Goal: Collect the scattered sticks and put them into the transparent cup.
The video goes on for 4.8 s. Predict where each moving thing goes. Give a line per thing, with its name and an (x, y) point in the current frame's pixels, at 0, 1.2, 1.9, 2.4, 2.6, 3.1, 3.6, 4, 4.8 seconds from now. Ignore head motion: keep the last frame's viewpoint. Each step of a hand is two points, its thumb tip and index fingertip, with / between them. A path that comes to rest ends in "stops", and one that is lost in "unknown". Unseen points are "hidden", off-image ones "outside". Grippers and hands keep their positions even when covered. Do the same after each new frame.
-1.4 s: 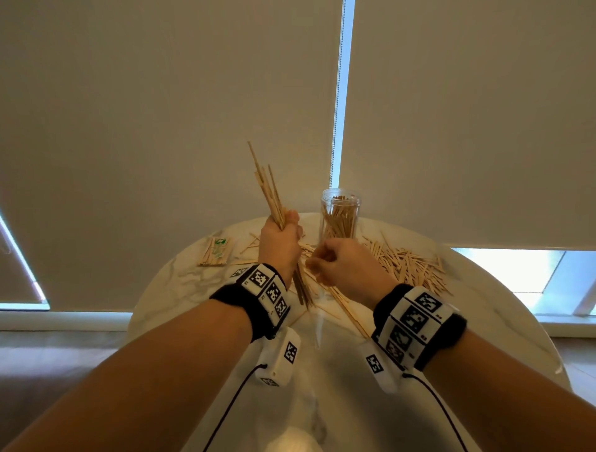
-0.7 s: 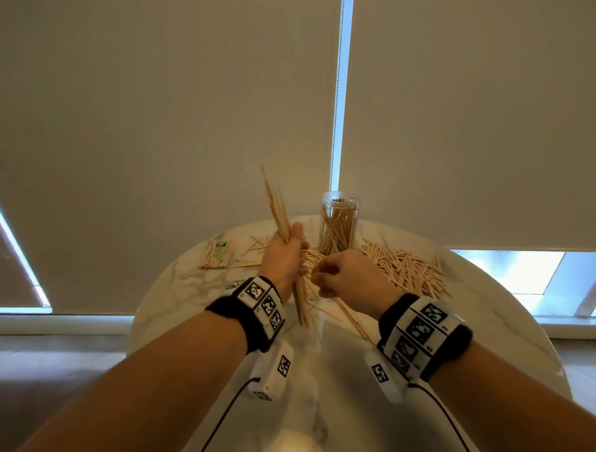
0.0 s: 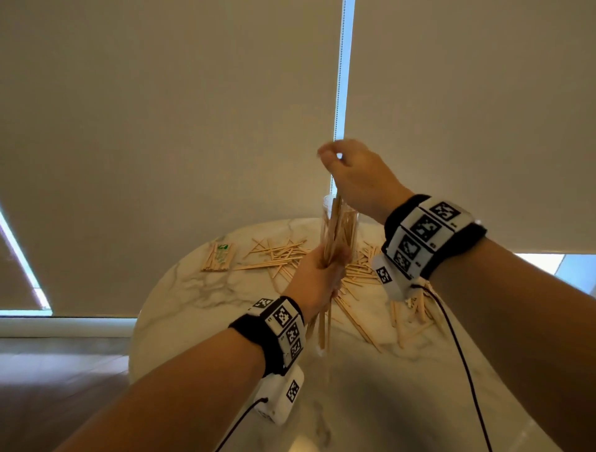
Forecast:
bundle of wooden sticks: (330, 256) (290, 239) (319, 242) (331, 273) (333, 275) (338, 276) (331, 259) (327, 252) (349, 187)
left hand: (351, 247)/(349, 261) (300, 207)/(305, 221) (331, 256)/(321, 273) (355, 287)/(343, 268) (354, 303)/(343, 253) (350, 263)/(330, 232) (313, 213)/(333, 234) (318, 224)/(313, 250) (344, 217)/(311, 193)
right hand: (323, 158)/(315, 158) (309, 306)/(312, 302) (366, 181)/(361, 185) (326, 247)/(334, 269) (330, 255)/(342, 273) (355, 256)/(361, 265) (353, 242)/(360, 272) (338, 230)/(345, 266) (358, 163)/(370, 172)

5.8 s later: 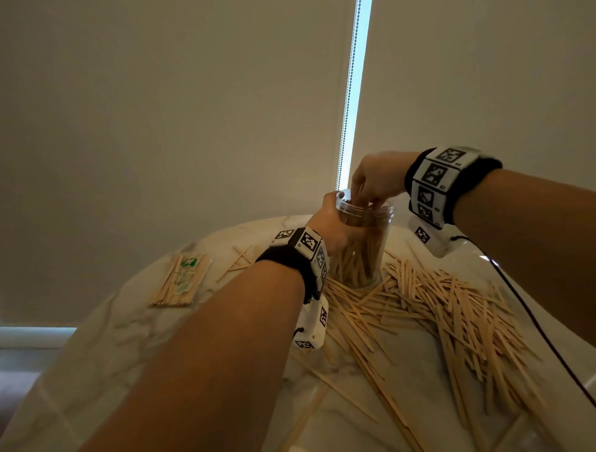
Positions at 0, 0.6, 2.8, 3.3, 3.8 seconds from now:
left hand: (377, 232)/(343, 197) (371, 235)/(341, 195) (331, 335)/(379, 378) (231, 318)/(223, 340) (332, 296)/(290, 296)
right hand: (355, 201)/(355, 201) (348, 196)/(346, 202) (342, 423)/(346, 436) (492, 373)/(562, 429) (418, 357)/(443, 357)

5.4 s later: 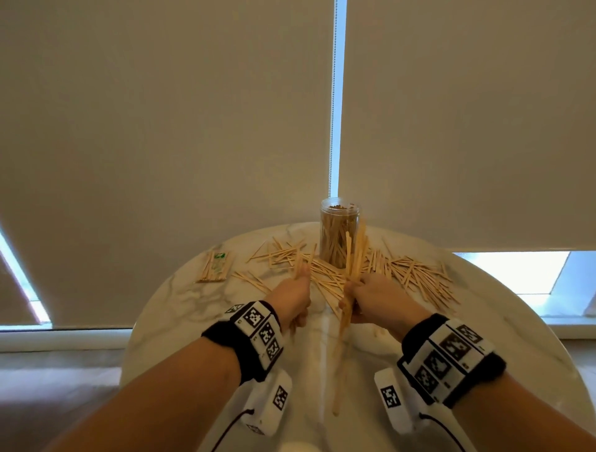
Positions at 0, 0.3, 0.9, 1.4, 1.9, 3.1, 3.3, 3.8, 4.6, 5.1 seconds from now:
bundle of wooden sticks: (352, 280) (324, 263) (289, 225) (319, 227) (350, 232) (304, 228) (319, 226) (329, 242) (343, 242) (328, 241)
left hand: (308, 257)/(314, 293) (336, 251)/(335, 258) (293, 217)/(296, 219) (330, 217)/(342, 228) (368, 240)/(354, 253) (295, 206)/(304, 213) (318, 212)/(334, 218) (306, 209)/(326, 218) (326, 222)/(334, 236) (308, 216)/(331, 227)
right hand: (349, 286)/(345, 297) (325, 283)/(323, 284) (313, 275)/(314, 275) (332, 223)/(336, 215) (353, 177)/(374, 146) (316, 265)/(317, 258) (325, 253)/(325, 259) (332, 262)/(337, 261) (340, 250)/(353, 251) (335, 225)/(348, 249)

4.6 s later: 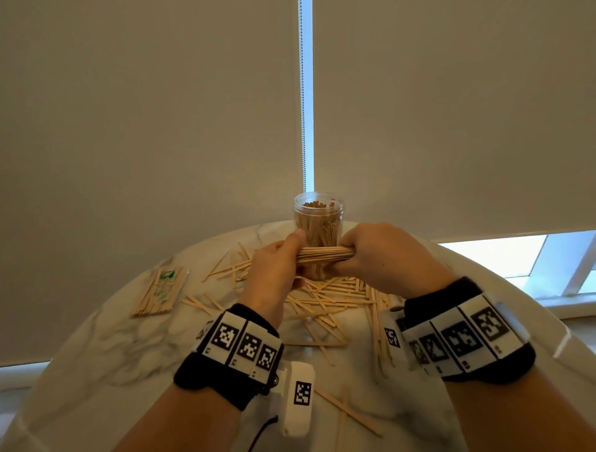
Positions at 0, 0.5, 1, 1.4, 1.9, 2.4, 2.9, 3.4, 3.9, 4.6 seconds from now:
bundle of wooden sticks: (322, 254) (302, 256) (320, 195) (316, 222) (318, 227) hidden hidden hidden hidden hidden
bundle of wooden sticks: hidden hidden hidden hidden hidden hidden hidden hidden (299, 398) (201, 329)
left hand: (299, 228)/(310, 246) (272, 221)/(305, 234) (343, 214)/(280, 190) (326, 232)/(298, 198) (326, 234)/(295, 198) (282, 269)/(271, 268) (240, 385)/(233, 374) (257, 343)/(252, 366) (244, 311)/(269, 335) (184, 300)/(214, 310)
right hand: (319, 267)/(338, 266) (310, 235)/(331, 265) (319, 178)/(346, 188) (314, 203)/(314, 204) (308, 201)/(317, 206) (322, 265)/(338, 274) (330, 422)/(342, 399) (317, 422)/(344, 435) (291, 388)/(292, 388) outside

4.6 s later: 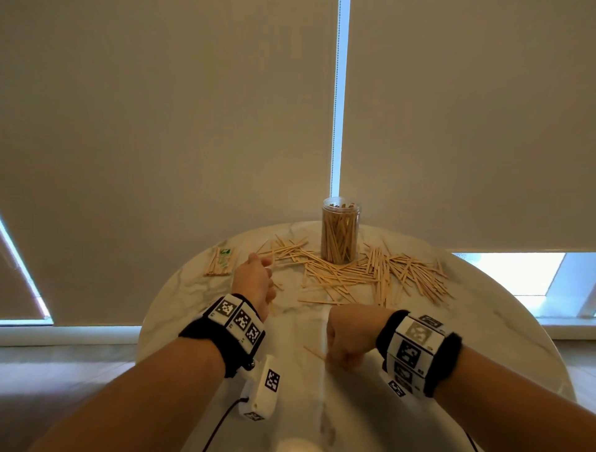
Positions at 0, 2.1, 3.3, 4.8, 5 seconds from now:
bundle of wooden sticks: (264, 275) (279, 282) (278, 266) (314, 261) (328, 277)
left hand: (254, 256)/(273, 264) (281, 288)/(281, 296) (278, 250)/(290, 257) (323, 252)/(330, 256) (305, 212)/(297, 222)
right hand: (328, 366)/(342, 359) (391, 313)/(394, 326) (328, 297)/(332, 303) (317, 291)/(313, 300) (324, 292)/(336, 306)

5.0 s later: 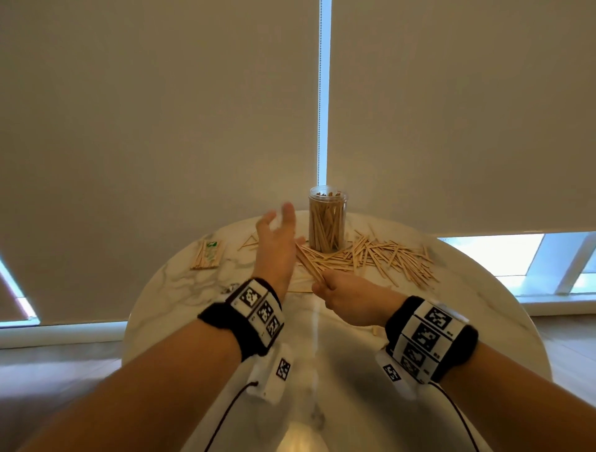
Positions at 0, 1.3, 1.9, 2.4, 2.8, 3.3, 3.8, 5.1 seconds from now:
bundle of wooden sticks: (315, 267) (329, 204) (328, 213) hidden hidden hidden hidden hidden
small bunch of wooden sticks: hidden (377, 315) (377, 315) (377, 315) (373, 319) (395, 322) (360, 295) (320, 280)
left hand: (289, 202)/(282, 212) (335, 219)/(313, 200) (334, 219)/(312, 200) (306, 261)/(287, 259) (341, 288)/(297, 266) (300, 272)/(296, 268) (289, 261)/(284, 268) (332, 252)/(338, 267)
right hand: (311, 282)/(323, 296) (324, 194)/(330, 193) (320, 195)/(319, 196) (353, 247)/(371, 259) (357, 299)/(380, 301) (382, 301)/(389, 300) (361, 282)/(362, 291) (331, 217)/(325, 215)

